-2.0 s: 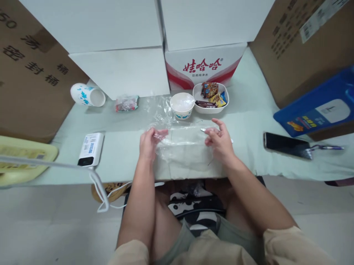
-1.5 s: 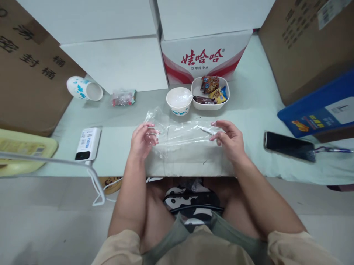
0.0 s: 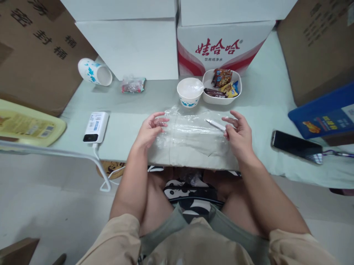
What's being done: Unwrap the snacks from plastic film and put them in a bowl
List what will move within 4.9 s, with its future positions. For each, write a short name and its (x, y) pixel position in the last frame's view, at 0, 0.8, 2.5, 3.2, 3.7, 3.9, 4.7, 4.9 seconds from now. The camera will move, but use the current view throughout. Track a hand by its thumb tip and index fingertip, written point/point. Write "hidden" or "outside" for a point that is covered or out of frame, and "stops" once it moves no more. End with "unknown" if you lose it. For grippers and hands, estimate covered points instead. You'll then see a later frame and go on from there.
clear plastic film: (191, 132) (188, 138) (207, 140) (208, 146) (209, 154) (206, 143) (202, 139) (204, 143)
left hand: (164, 130)/(164, 114) (161, 120)/(156, 120) (187, 130)/(182, 122) (197, 137)/(195, 123) (199, 146)/(197, 136) (196, 130)/(189, 118) (192, 132)/(190, 125) (187, 132)/(186, 124)
right hand: (224, 124)/(228, 111) (221, 134)/(228, 130) (214, 136)/(220, 132) (217, 137)/(227, 118) (214, 138)/(214, 140) (212, 136)/(216, 118) (211, 133)/(214, 133) (214, 132)/(212, 127)

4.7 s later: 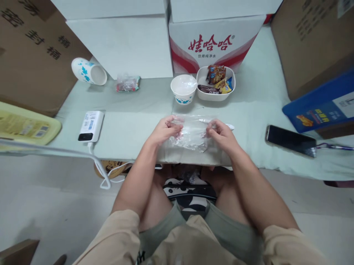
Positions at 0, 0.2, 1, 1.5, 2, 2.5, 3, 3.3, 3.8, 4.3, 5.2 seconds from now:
clear plastic film: (191, 133) (193, 136) (200, 123) (201, 122) (181, 94) (178, 91) (181, 90) (182, 89) stops
clear plastic film: (128, 82) (128, 82) (128, 82) (128, 82) (128, 82) (128, 82) (128, 82) (128, 82) (128, 82) (126, 88) (195, 121)
green and red snack packet: (128, 85) (128, 85) (128, 85) (128, 85) (128, 85) (128, 85) (128, 85) (128, 85) (128, 85) (124, 89) (192, 119)
left hand: (185, 128)/(183, 122) (179, 129)/(179, 121) (191, 128)/(184, 119) (195, 122)/(193, 115) (171, 113)/(173, 117) (166, 114)/(170, 119) (163, 113)/(166, 118) (160, 110)/(163, 116) (149, 110)/(154, 116) (132, 105)/(137, 117) (195, 130)/(197, 117)
right hand: (203, 129)/(207, 129) (206, 128)/(205, 123) (207, 130)/(208, 128) (201, 123)/(208, 122) (181, 95)/(179, 97) (178, 89)/(174, 90) (180, 96)/(180, 93) unknown

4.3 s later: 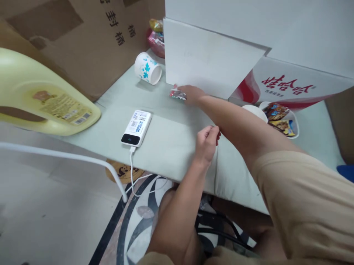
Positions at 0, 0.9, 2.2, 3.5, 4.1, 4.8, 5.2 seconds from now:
clear plastic film: (178, 93) (267, 156) (244, 139) (250, 157) (255, 159) (247, 159) (244, 164)
green and red snack packet: (179, 94) (285, 161) (279, 149) outside outside (272, 168) (256, 168)
white utility knife: hidden hidden (269, 155) (279, 160) (278, 165) stops
left hand: (218, 124)/(218, 137) (283, 173)/(267, 152) (252, 149)/(246, 137) (247, 153)/(245, 141) (241, 150)/(238, 138) (248, 141)/(243, 142) (253, 139)/(245, 143)
right hand: (185, 102)/(177, 91) (282, 171)/(291, 155) (286, 165)/(269, 164) (283, 166)/(280, 165) (293, 170)/(297, 155) (269, 177)/(262, 178) (279, 174)/(267, 167)

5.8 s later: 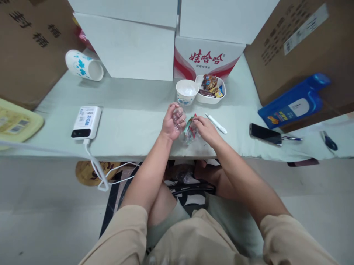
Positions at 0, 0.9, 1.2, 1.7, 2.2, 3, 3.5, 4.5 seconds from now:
clear plastic film: (180, 123) (195, 121) (179, 116) (183, 121) (186, 117) (178, 125) (184, 131) (183, 128)
green and red snack packet: (191, 128) (197, 131) (199, 132) (235, 97) (223, 92) (208, 86) stops
left hand: (177, 103)/(177, 108) (188, 100)/(192, 110) (167, 94)/(173, 104) (163, 101)/(162, 105) (168, 96)/(166, 100) (156, 122)/(149, 117) (160, 123)/(156, 117) (154, 122)/(153, 128)

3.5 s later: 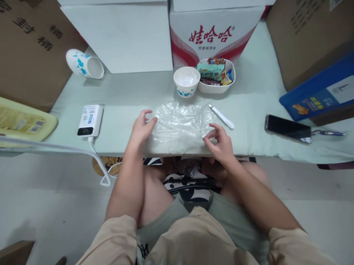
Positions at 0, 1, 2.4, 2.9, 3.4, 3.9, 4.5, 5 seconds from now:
clear plastic film: (181, 127) (178, 125) (184, 125) (183, 126) (179, 125) (184, 130) (173, 124) (182, 129)
left hand: (156, 119)/(153, 113) (145, 120)/(147, 125) (156, 115)/(156, 121) (155, 114)/(156, 118) (151, 112)/(150, 114) (161, 114)/(159, 115) (143, 104)/(152, 103) (173, 116)/(176, 114)
right hand: (205, 138)/(207, 127) (204, 135)/(203, 144) (214, 121)/(219, 118) (210, 128)/(207, 120) (204, 131)/(205, 123) (209, 137)/(212, 122) (170, 116)/(177, 114) (190, 122)/(190, 115)

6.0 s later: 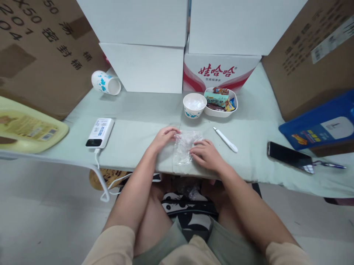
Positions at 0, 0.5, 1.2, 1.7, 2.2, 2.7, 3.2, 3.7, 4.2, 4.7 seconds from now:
clear plastic film: (187, 147) (190, 144) (195, 138) (193, 135) (200, 130) (191, 90) (193, 105) stops
left hand: (178, 134)/(179, 132) (182, 134)/(178, 122) (181, 129)/(177, 128) (183, 130)/(176, 120) (203, 136)/(198, 127) (189, 94)/(193, 91) (193, 109)/(197, 109) (200, 103)/(201, 102) (193, 128)/(185, 130) (185, 137)/(176, 137)
right hand: (193, 154)/(189, 155) (198, 140)/(198, 138) (210, 137)/(204, 133) (206, 136)/(209, 133) (204, 136)/(206, 138) (214, 127)/(211, 128) (214, 127)/(211, 129) (212, 126)/(209, 128) (214, 137)/(212, 133) (216, 116)/(217, 102)

